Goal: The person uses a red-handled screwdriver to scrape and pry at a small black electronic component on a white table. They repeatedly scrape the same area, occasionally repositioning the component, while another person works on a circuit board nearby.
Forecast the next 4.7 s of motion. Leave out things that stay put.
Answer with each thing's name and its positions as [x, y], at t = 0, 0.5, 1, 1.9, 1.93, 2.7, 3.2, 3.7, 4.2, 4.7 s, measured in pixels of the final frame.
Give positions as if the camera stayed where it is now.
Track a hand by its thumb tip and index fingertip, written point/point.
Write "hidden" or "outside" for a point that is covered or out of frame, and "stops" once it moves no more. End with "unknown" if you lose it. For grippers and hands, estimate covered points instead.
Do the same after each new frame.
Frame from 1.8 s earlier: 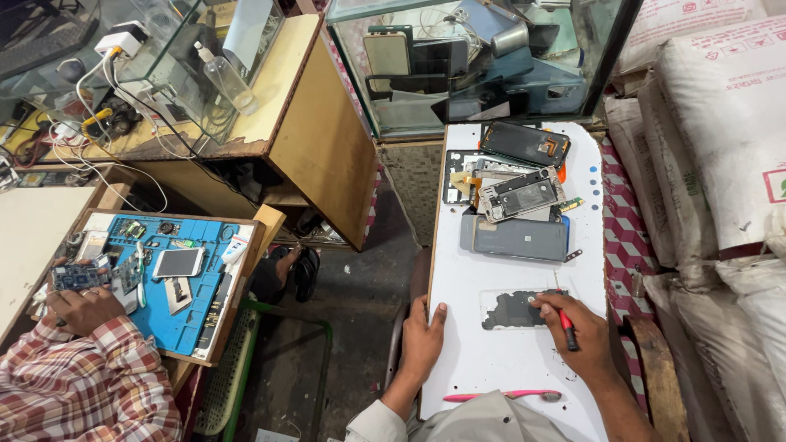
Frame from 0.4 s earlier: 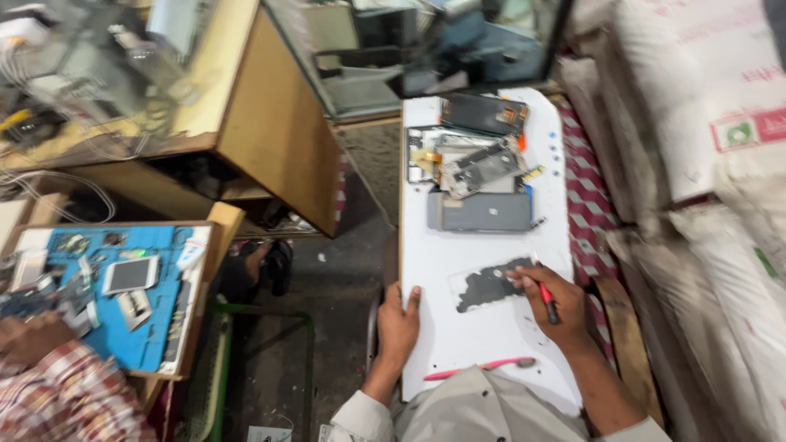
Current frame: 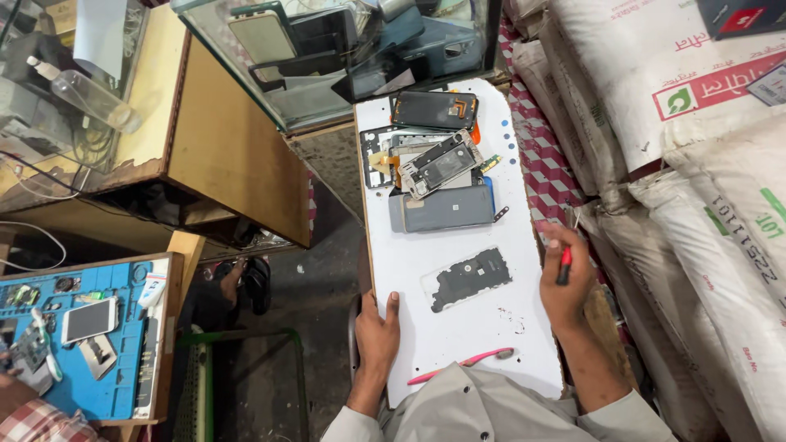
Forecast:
left hand: [394, 293]/[382, 291] [394, 291]/[384, 289] [394, 289]/[386, 291] [396, 291]/[387, 291] [395, 291]/[389, 293] [381, 327]/[379, 321] [383, 356]/[381, 332] [421, 325]/[392, 292] [460, 319]/[426, 273] [459, 309]/[428, 275]
right hand: [554, 242]/[551, 233] [549, 242]/[545, 229] [549, 241]/[545, 224] [539, 240]/[537, 226] [539, 240]/[537, 226] [540, 239]/[539, 226] [538, 238]/[539, 225] [543, 244]/[546, 228] [539, 245]/[543, 232] [522, 255]/[528, 242]

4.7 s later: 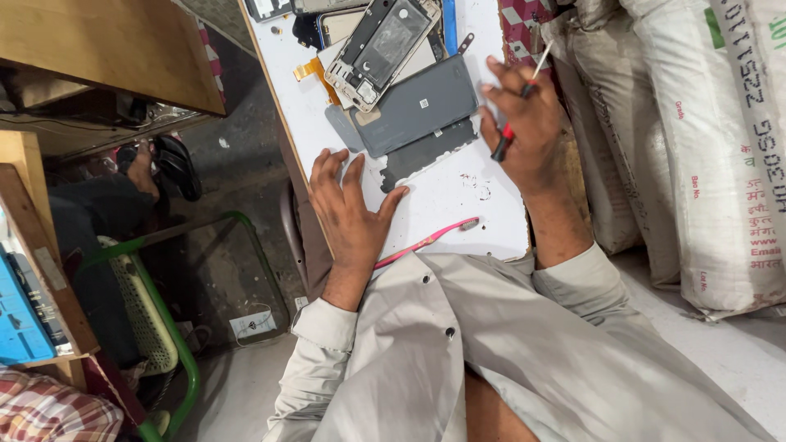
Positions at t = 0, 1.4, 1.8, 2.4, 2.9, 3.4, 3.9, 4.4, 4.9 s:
red-handled screwdriver: [518, 108] [464, 89] [470, 90] [490, 171] [482, 200] [512, 202] [475, 211] [487, 175] [477, 182]
grey phone back cover: [415, 107] [407, 67] [413, 61] [430, 56] stops
silver and black phone frame: [384, 44] [380, 21] stops
left hand: [406, 192]/[359, 158] [364, 128]/[324, 86] [366, 132]/[324, 93] [384, 185]/[359, 153] [413, 215]/[386, 177] [398, 205]/[362, 166] [414, 200]/[384, 158] [410, 200]/[392, 163] [430, 195]/[408, 152]
right hand: [478, 107]/[486, 88] [431, 86]/[440, 54] [434, 88]/[442, 52] [458, 167]/[449, 143] [451, 197]/[447, 172] [533, 201]/[472, 182] [456, 206]/[451, 187] [464, 167]/[463, 154] [455, 174]/[450, 163]

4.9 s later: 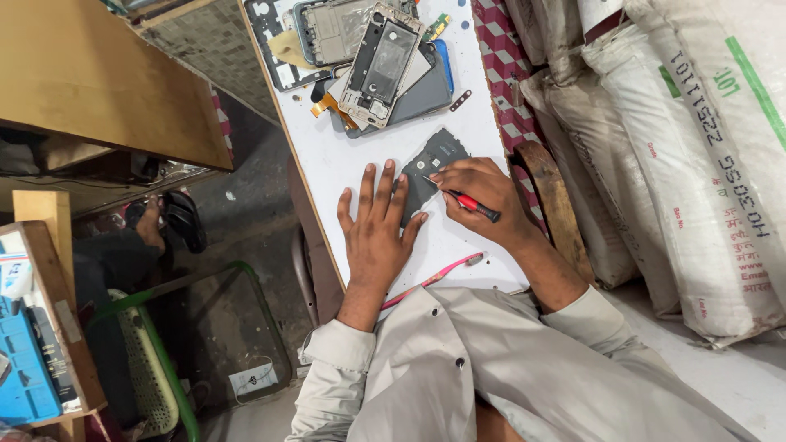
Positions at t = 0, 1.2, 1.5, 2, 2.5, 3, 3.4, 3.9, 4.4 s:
flat black phone back panel: [427, 168] [422, 190] [419, 190] [422, 189] stops

